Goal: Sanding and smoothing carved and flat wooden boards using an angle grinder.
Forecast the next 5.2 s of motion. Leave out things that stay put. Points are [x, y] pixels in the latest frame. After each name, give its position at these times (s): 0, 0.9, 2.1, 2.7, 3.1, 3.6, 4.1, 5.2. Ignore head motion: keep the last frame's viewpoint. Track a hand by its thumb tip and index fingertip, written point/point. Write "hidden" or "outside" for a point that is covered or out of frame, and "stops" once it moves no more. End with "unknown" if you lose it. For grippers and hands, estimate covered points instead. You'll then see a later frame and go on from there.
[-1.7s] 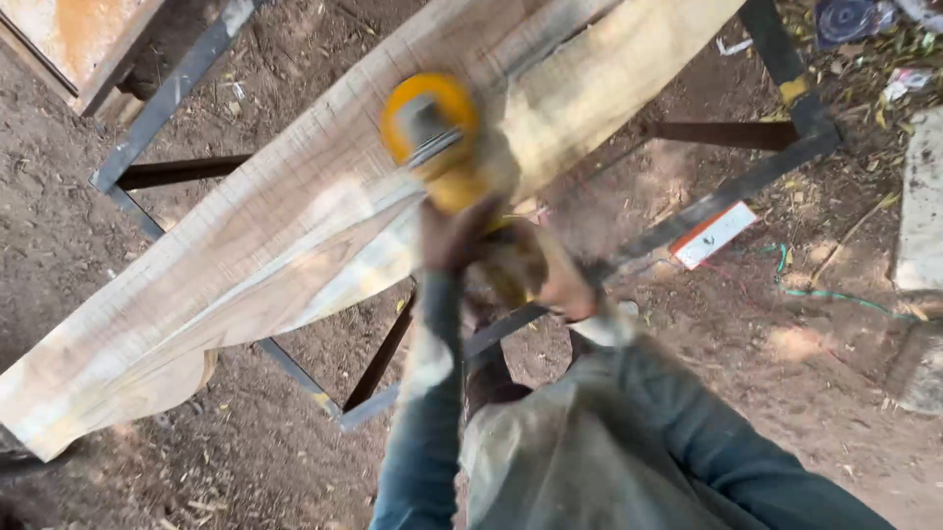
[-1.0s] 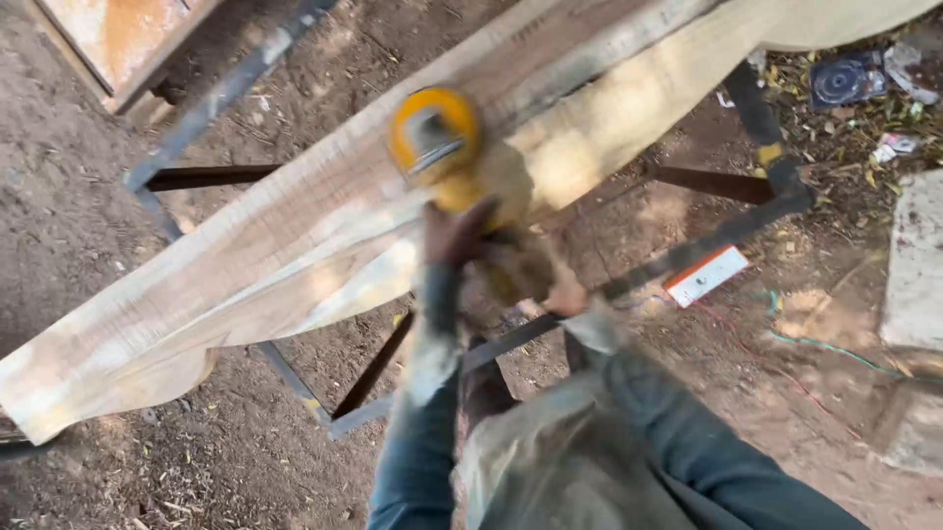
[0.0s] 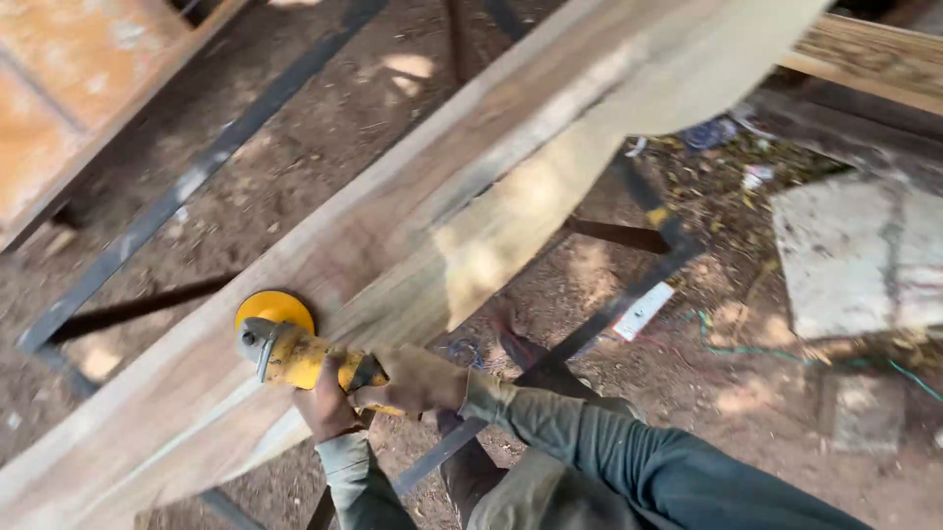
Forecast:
yellow angle grinder: [304, 359] [425, 268] [576, 174] [686, 127] [855, 50] outside outside [389, 333]
left hand: [346, 353]/[338, 343] [453, 274]/[448, 271] [615, 191]/[605, 187] [744, 131]/[714, 118] [898, 65]/[868, 67] outside outside [413, 317]/[404, 311]
right hand: [369, 394]/[370, 379] [456, 325]/[447, 318] [600, 242]/[596, 214] [704, 187]/[692, 170] [847, 117]/[814, 124] outside outside [444, 359]/[442, 340]

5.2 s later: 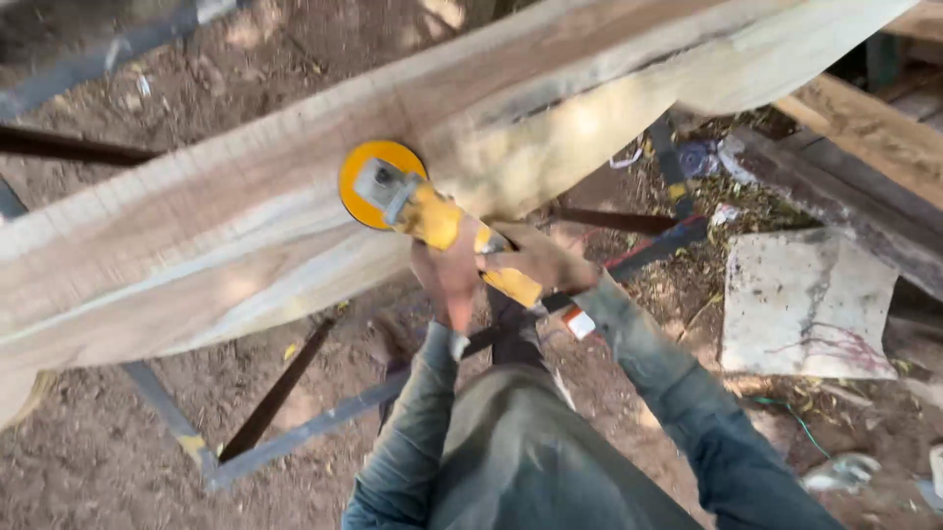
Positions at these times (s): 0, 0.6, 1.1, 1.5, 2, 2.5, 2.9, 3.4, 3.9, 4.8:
yellow angle grinder: [436, 224] [774, 139] [462, 279] [58, 411] [324, 331] [281, 273] outside [63, 424] outside outside
left hand: [469, 211]/[457, 206] [812, 156]/[755, 160] [481, 308]/[470, 285] [76, 421]/[84, 400] [333, 370]/[332, 343] [311, 309]/[315, 282] outside [18, 479]/[49, 437] outside/[36, 410] outside
right hand: [485, 261]/[480, 247] [781, 191]/[752, 188] [491, 341]/[489, 341] [109, 449]/[126, 430] [359, 386]/[357, 373] [289, 340]/[283, 321] outside [128, 476]/[118, 459] [4, 490]/[22, 463] outside

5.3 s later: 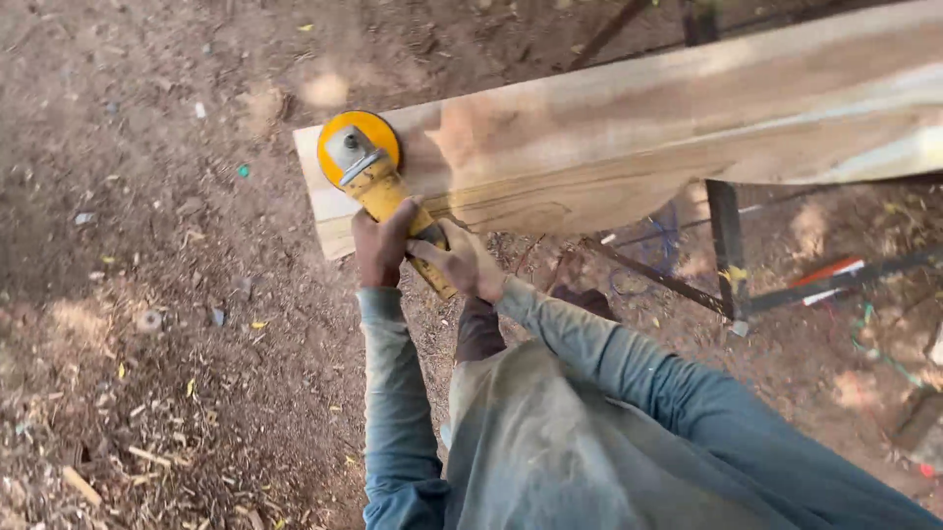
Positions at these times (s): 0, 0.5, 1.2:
yellow angle grinder: [386, 200] [773, 108] [811, 190]
left hand: [420, 199]/[417, 201] [796, 127]/[754, 134] [765, 303]/[772, 239]
right hand: [423, 245]/[429, 233] [781, 157]/[758, 154] [787, 242]/[761, 226]

